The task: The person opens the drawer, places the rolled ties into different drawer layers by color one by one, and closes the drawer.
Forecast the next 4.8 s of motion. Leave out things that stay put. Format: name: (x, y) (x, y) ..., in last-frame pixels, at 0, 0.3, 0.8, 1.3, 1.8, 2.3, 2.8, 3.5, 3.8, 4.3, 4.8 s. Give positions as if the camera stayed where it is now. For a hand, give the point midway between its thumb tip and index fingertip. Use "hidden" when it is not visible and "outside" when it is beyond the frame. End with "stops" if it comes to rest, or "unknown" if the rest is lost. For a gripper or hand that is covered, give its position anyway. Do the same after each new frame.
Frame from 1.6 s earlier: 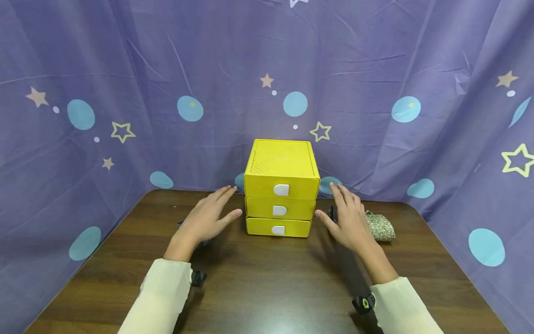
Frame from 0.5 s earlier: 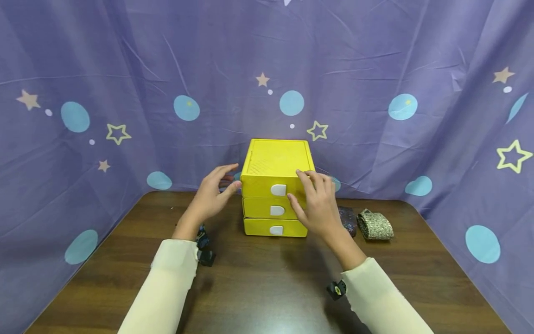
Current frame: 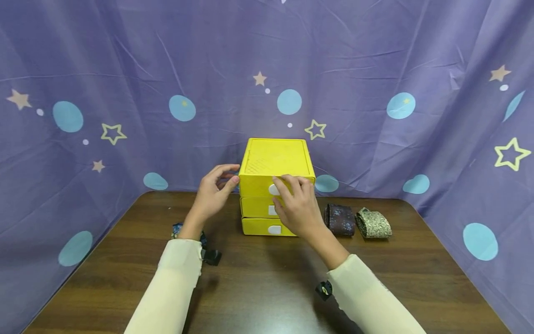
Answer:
right hand: (268, 189) (264, 191) (265, 189) (266, 188) (266, 188) (267, 189) (267, 192) (267, 196) (267, 199) (266, 201) (268, 204)

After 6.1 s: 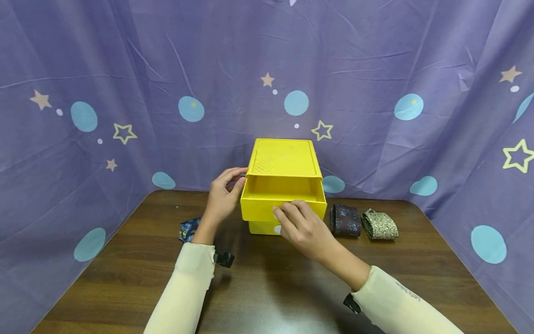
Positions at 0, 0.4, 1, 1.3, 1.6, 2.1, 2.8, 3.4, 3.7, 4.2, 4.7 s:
yellow drawer with white handle: (284, 199) (283, 201) (284, 204) (283, 206) (283, 208) (283, 210) (284, 214) stops
right hand: (272, 214) (272, 218) (272, 224) (272, 227) (271, 230) (270, 236) (271, 246) (272, 248) (284, 235) (326, 196) (354, 192)

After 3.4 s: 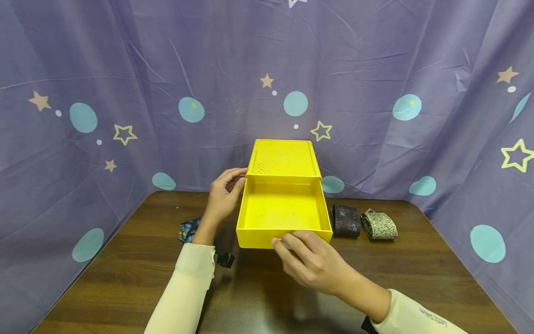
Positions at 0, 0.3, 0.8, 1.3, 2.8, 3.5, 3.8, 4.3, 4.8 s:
rolled green-gold patterned tie: (379, 225) (379, 225) (379, 225) (379, 225) (378, 227) (377, 222) (377, 219) (381, 206) (377, 191)
right hand: (272, 247) (284, 234) (325, 195) (353, 192) (369, 225) (364, 222) (364, 219) (368, 206) (366, 190)

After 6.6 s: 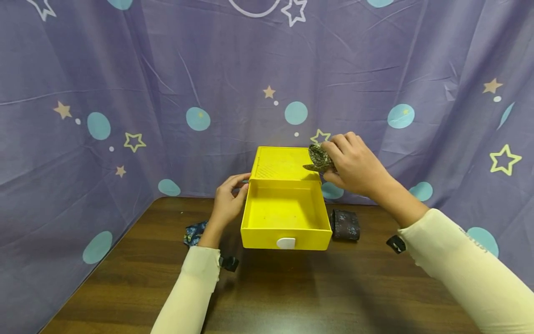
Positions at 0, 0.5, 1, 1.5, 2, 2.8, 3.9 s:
rolled green-gold patterned tie: (325, 159) (304, 169) (293, 184) (289, 192) (288, 198) (286, 205) (288, 207)
right hand: (321, 157) (302, 169) (288, 187) (285, 193) (279, 200) (274, 209) (280, 201)

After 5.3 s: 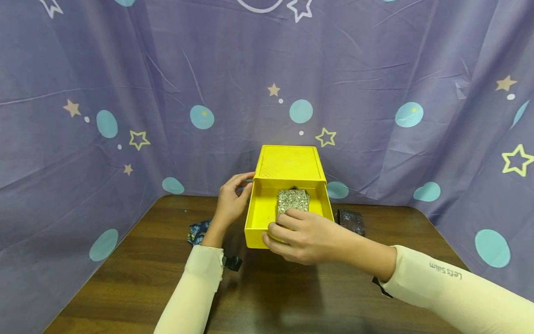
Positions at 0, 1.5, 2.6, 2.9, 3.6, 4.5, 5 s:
yellow drawer with white handle: (290, 216) (291, 216) (290, 213) (291, 212) (292, 208) (292, 204) (291, 201)
right hand: (264, 241) (276, 249) (276, 241) (277, 239) (278, 229) (276, 219) (277, 212)

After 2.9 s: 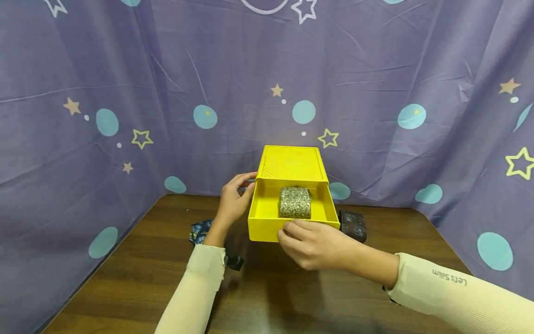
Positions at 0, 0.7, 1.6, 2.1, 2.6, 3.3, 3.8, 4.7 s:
yellow drawer with white handle: (294, 212) (295, 208) (294, 204) (294, 201) (293, 199) (292, 196) (292, 194) (291, 190)
right hand: (280, 239) (280, 229) (279, 219) (279, 212) (279, 208) (278, 202) (278, 197) (278, 192)

